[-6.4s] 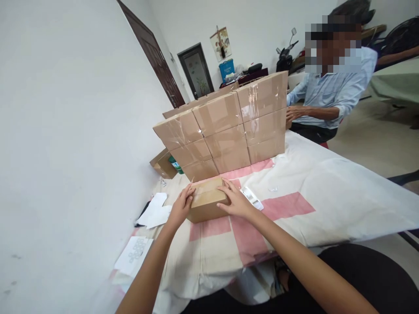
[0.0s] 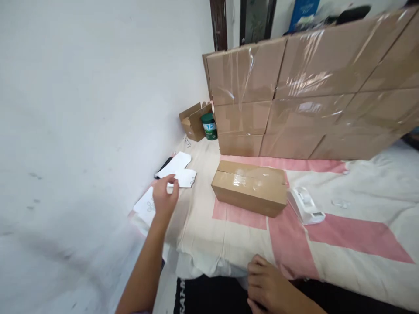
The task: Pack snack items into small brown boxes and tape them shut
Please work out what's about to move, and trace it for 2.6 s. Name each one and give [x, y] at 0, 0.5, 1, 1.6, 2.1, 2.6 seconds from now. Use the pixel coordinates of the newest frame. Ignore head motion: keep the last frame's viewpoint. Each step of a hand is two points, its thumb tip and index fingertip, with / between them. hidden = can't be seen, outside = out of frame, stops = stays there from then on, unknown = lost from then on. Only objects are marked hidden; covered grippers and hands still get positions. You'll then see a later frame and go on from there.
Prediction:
small white sticker label: hidden hidden hidden [190, 177] [230, 189] [304, 211]
left hand: [176, 181]/[175, 177] [187, 185]/[185, 179] [193, 180]/[193, 180] [188, 176]/[189, 175] [281, 263]/[264, 238] [237, 204]/[230, 199]
right hand: [244, 296]/[253, 306] [241, 307]/[249, 313] [242, 310]/[249, 313] [241, 310]/[249, 312] [276, 263]/[271, 259] [306, 214]/[297, 208]

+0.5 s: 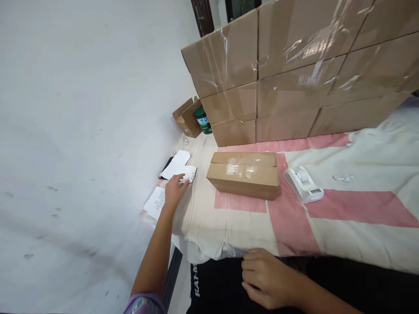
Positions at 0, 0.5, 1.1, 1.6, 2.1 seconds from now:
small white sticker label: hidden hidden [189, 174] [226, 179] [296, 190]
left hand: [187, 181]/[185, 176] [193, 175]/[193, 176] [187, 173]/[188, 171] [273, 241]/[259, 221] [228, 191]/[223, 189]
right hand: [245, 285]/[253, 290] [246, 287]/[253, 290] [245, 288]/[253, 289] [268, 242]/[265, 239] [298, 193]/[290, 188]

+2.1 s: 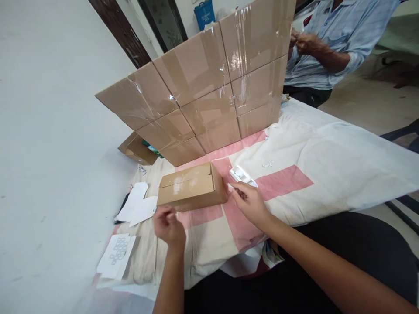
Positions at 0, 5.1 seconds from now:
small taped brown box: [192, 188] [187, 196]
right hand: [231, 190]/[226, 188] [225, 216]/[225, 214]

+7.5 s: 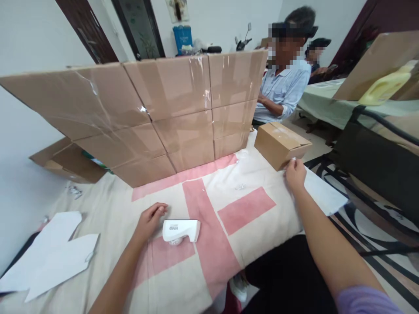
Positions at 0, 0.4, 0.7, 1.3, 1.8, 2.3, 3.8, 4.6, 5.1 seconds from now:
white tape dispenser: [181, 231] [184, 229] [192, 223] [200, 211] [208, 188] [233, 167] hidden hidden hidden
left hand: [165, 205]/[167, 206] [171, 223]/[172, 214] [183, 208]/[185, 210] [183, 190]/[188, 193] [172, 191]/[180, 191] [175, 191]/[183, 192] [36, 143]/[56, 146] unknown
right hand: [293, 159]/[289, 164] [284, 164]/[284, 163] [284, 166]/[286, 164] [208, 226]/[206, 204] [214, 195]/[216, 187] [231, 174]/[242, 171] [103, 182]/[104, 182] [107, 179]/[106, 180] [105, 178]/[106, 175]

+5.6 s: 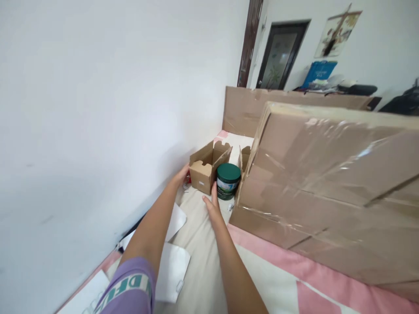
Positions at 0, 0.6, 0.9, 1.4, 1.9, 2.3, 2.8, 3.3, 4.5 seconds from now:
small brown box with handwriting: [208, 167] hidden outside outside outside outside outside hidden hidden
red snack packet: [187, 181] [203, 264] outside outside outside outside outside hidden hidden
right hand: [203, 198]/[212, 182] [199, 296]/[210, 235] unknown

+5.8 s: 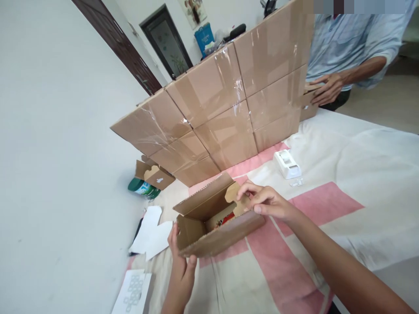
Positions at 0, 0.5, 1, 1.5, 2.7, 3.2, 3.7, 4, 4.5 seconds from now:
white tape dispenser: [287, 164] [287, 164] [287, 164] [287, 164] [286, 164] [285, 167] [284, 170] [279, 173] [277, 177]
small brown box with handwriting: [218, 218] [221, 214] [224, 216] [226, 214] [222, 202] [219, 199] stops
left hand: [192, 250]/[181, 223] [191, 234]/[174, 214] [191, 234]/[195, 219] [222, 230]/[218, 211] [256, 193]/[257, 190] [296, 193]/[298, 200] [285, 185]/[284, 182] [289, 187]/[268, 170] [290, 183]/[262, 168]
right hand: [255, 212]/[249, 217] [242, 207]/[241, 169] [243, 199]/[238, 202] [245, 199]/[239, 199] [304, 153]/[296, 161] unknown

